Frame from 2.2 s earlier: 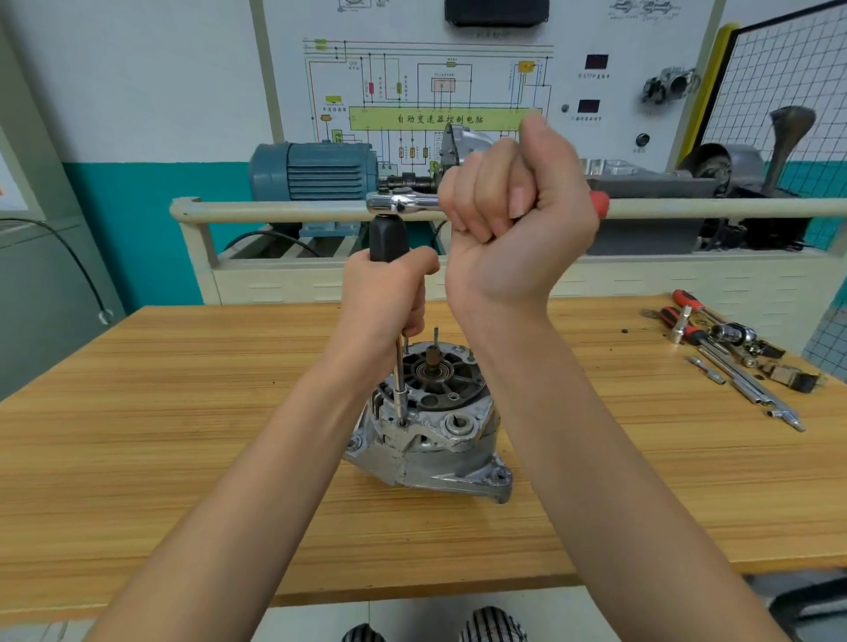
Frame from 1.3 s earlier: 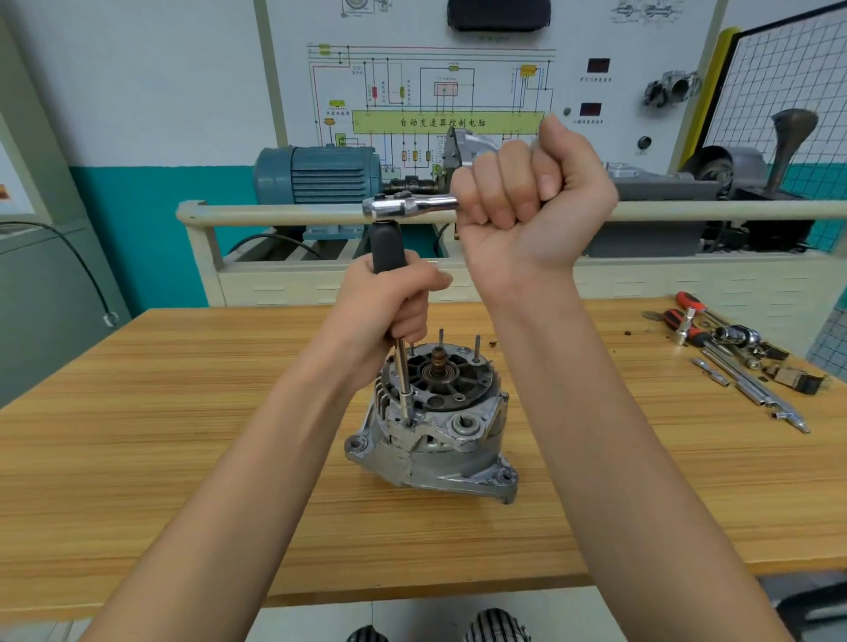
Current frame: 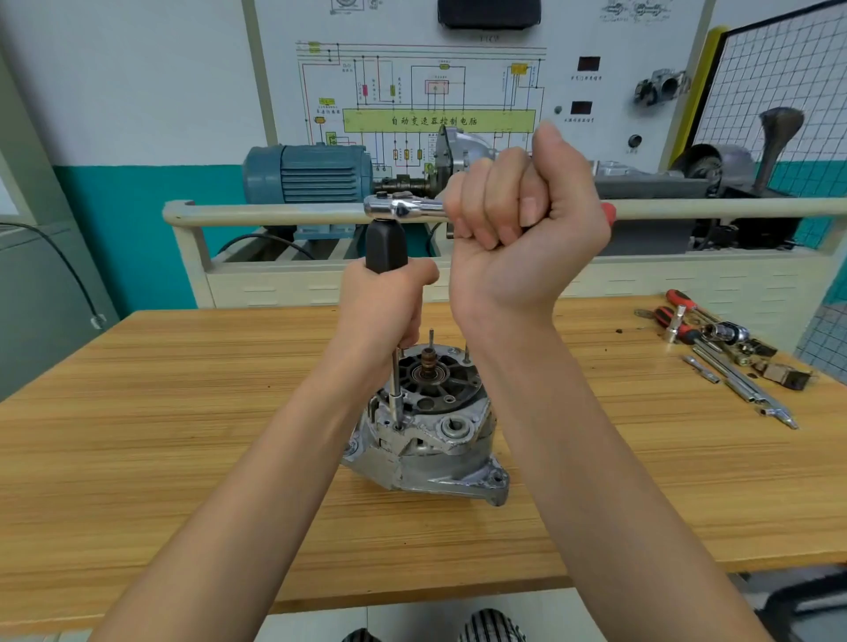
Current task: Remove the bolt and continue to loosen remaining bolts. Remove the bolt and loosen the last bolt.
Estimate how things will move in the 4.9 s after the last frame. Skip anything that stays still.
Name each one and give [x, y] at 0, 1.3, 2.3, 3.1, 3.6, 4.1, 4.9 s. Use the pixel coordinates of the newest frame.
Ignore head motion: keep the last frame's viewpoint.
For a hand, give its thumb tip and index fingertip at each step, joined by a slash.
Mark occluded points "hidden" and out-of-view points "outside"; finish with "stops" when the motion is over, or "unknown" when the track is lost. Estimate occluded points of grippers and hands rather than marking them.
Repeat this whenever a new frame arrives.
red-handled ratchet with black socket driver: [386, 236] [388, 234] [383, 240] [368, 240] [323, 206] [348, 317] [349, 342]
left hand: [431, 280]/[402, 290] [435, 285]/[402, 292] [425, 284]/[395, 290] [407, 272]/[385, 276] [382, 236]/[353, 244] [396, 360]/[365, 357] [397, 385]/[360, 378]
right hand: [512, 137]/[529, 226] [525, 147]/[551, 214] [517, 139]/[541, 230] [495, 139]/[522, 220] [402, 212]/[405, 154] [373, 426]/[388, 413] [395, 390]/[380, 384]

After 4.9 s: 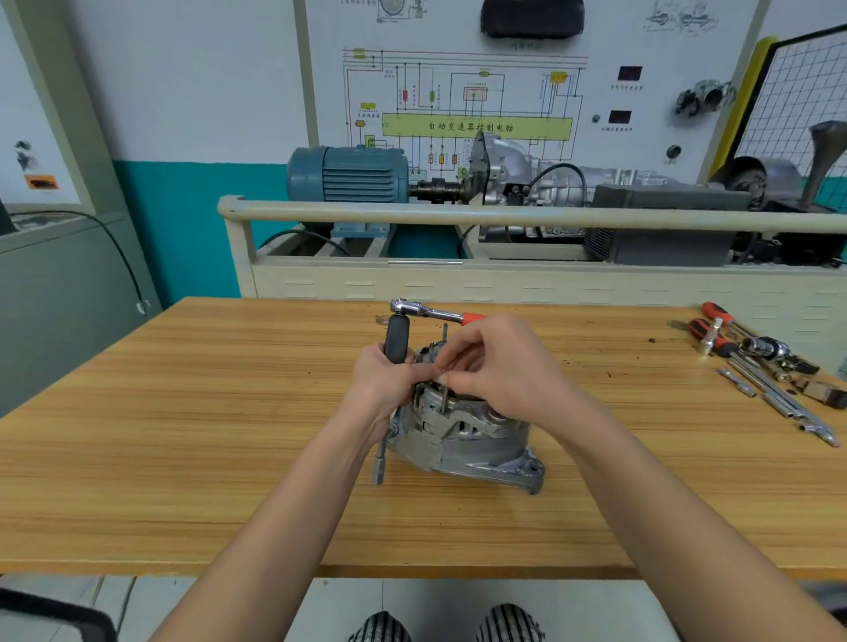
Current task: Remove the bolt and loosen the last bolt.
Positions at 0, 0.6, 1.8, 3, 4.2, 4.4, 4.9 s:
red-handled ratchet with black socket driver: [397, 331] [498, 240] [484, 248] [435, 315] [405, 302] [386, 286] [408, 245]
long thin bolt: [445, 397] [584, 349] hidden [603, 405] stops
left hand: [439, 374]/[407, 364] [526, 276]/[510, 276] [508, 274]/[485, 276] [513, 373]/[462, 350] [404, 329]/[397, 329] [398, 313]/[391, 313] [453, 259]/[428, 287]
right hand: [442, 377]/[429, 369] [600, 336]/[607, 328] [570, 353]/[565, 345] [471, 338]/[457, 336] [487, 312]/[456, 332] [492, 329]/[477, 354] [470, 338]/[461, 341]

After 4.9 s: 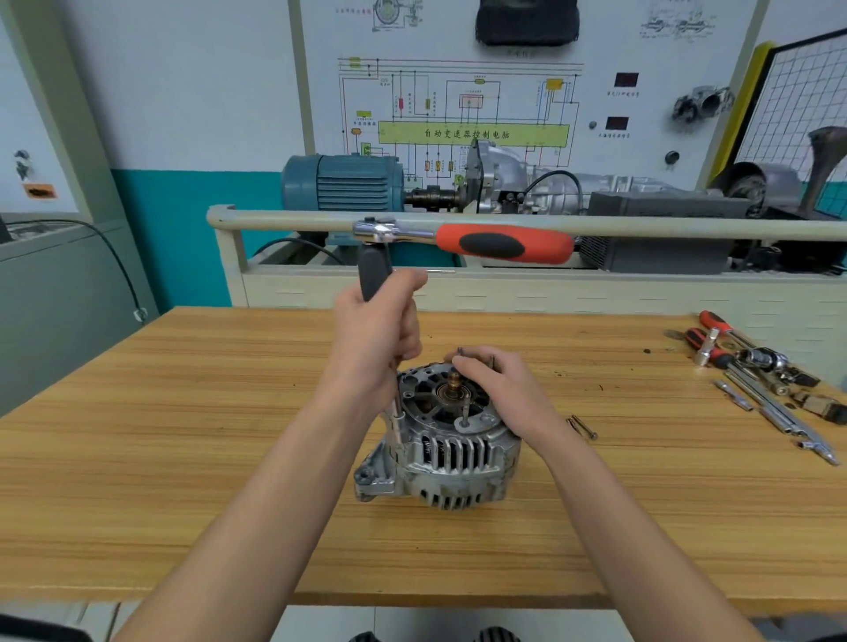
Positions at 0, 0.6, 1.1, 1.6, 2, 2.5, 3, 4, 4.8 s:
red-handled ratchet with black socket driver: [375, 261] [398, 261] [415, 273] [411, 272] [413, 270] [421, 266] [417, 272] [419, 272] [380, 279]
left hand: [424, 275]/[393, 304] [441, 284]/[415, 306] [463, 310]/[423, 335] [456, 299]/[428, 321] [478, 299]/[446, 313] [473, 288]/[423, 311] [467, 287]/[427, 315] [459, 291]/[437, 309] [399, 288]/[464, 299]
right hand: [448, 354]/[440, 357] [447, 352]/[438, 356] [448, 353]/[443, 363] [457, 331]/[473, 203] [602, 181]/[604, 286] [643, 186]/[637, 281] [615, 196]/[595, 293] [519, 207]/[507, 310] [479, 200]/[459, 295]

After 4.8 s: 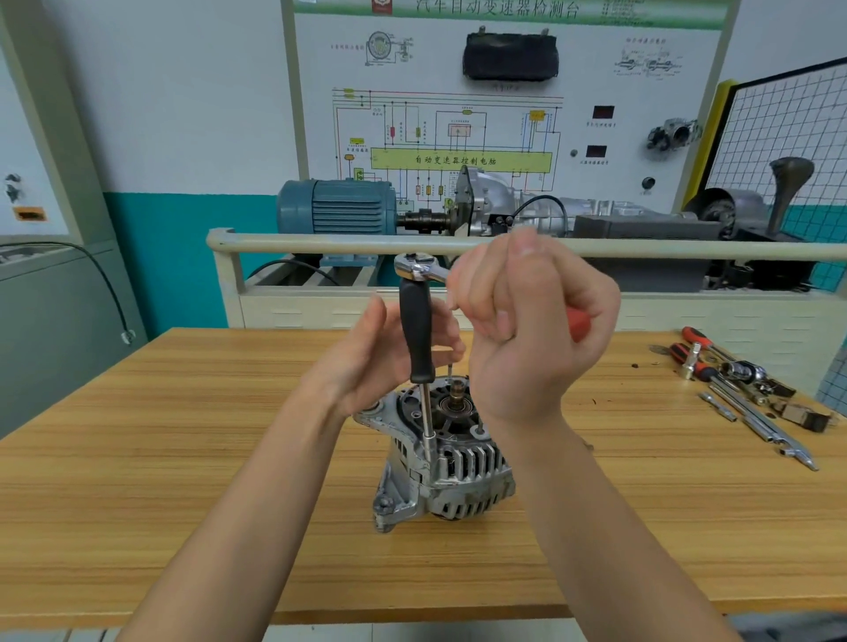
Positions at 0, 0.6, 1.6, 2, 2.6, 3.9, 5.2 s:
red-handled ratchet with black socket driver: [416, 302] [451, 297] [408, 290] [413, 289] [419, 285] stops
left hand: [422, 309]/[470, 318] [424, 363]/[428, 375] [460, 296]/[425, 311] [459, 296]/[434, 320] [458, 299]/[432, 311] [471, 299]/[437, 314] [464, 288]/[434, 306]
right hand: [501, 234]/[486, 316] [601, 241]/[598, 324] [551, 219]/[577, 302] [558, 217]/[591, 298] [558, 228]/[572, 313] [564, 207]/[592, 279] [570, 219]/[588, 280]

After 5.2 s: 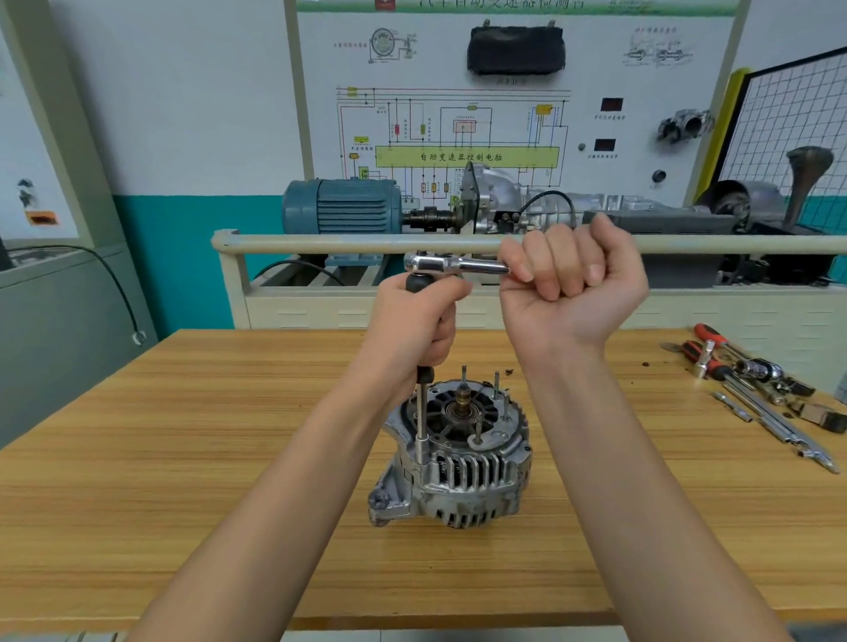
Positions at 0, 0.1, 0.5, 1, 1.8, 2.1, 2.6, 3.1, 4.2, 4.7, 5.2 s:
left hand: [466, 288]/[434, 308] [454, 287]/[430, 302] [473, 299]/[436, 316] [445, 294]/[421, 305] [449, 300]/[419, 311] [452, 304]/[424, 311] [467, 299]/[432, 315] [470, 301]/[434, 318] [489, 337]/[437, 331] [473, 312]/[441, 322] [450, 279]/[425, 301]
right hand: [575, 216]/[594, 280] [561, 220]/[580, 304] [558, 205]/[579, 265] [542, 218]/[557, 302] [549, 211]/[570, 295] [525, 222]/[556, 307] [574, 219]/[594, 282] [564, 195]/[589, 274] [563, 212]/[582, 268] [529, 219]/[553, 304] [553, 207]/[574, 284]

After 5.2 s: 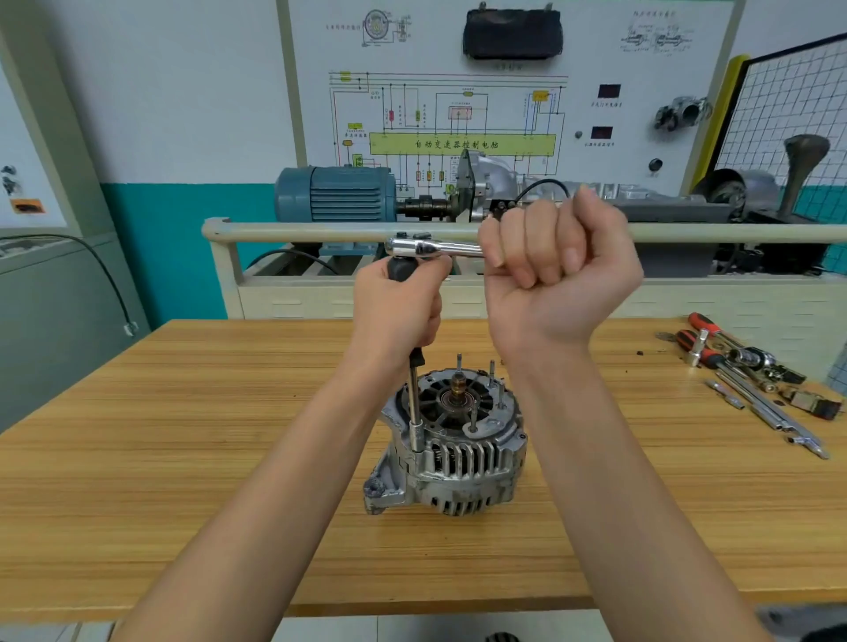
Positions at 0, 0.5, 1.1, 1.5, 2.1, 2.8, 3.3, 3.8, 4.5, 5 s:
left hand: [445, 266]/[419, 288] [465, 280]/[427, 297] [443, 282]/[415, 289] [466, 286]/[419, 310] [445, 279]/[414, 293] [454, 288]/[425, 299] [478, 293]/[425, 313] [456, 288]/[429, 298] [454, 276]/[416, 300] [460, 283]/[420, 293]
right hand: [549, 190]/[570, 269] [560, 188]/[583, 258] [530, 207]/[553, 293] [544, 188]/[566, 247] [537, 198]/[562, 285] [570, 203]/[586, 289] [535, 196]/[558, 249] [559, 209]/[562, 299] [497, 195]/[523, 228] [564, 179]/[578, 242]

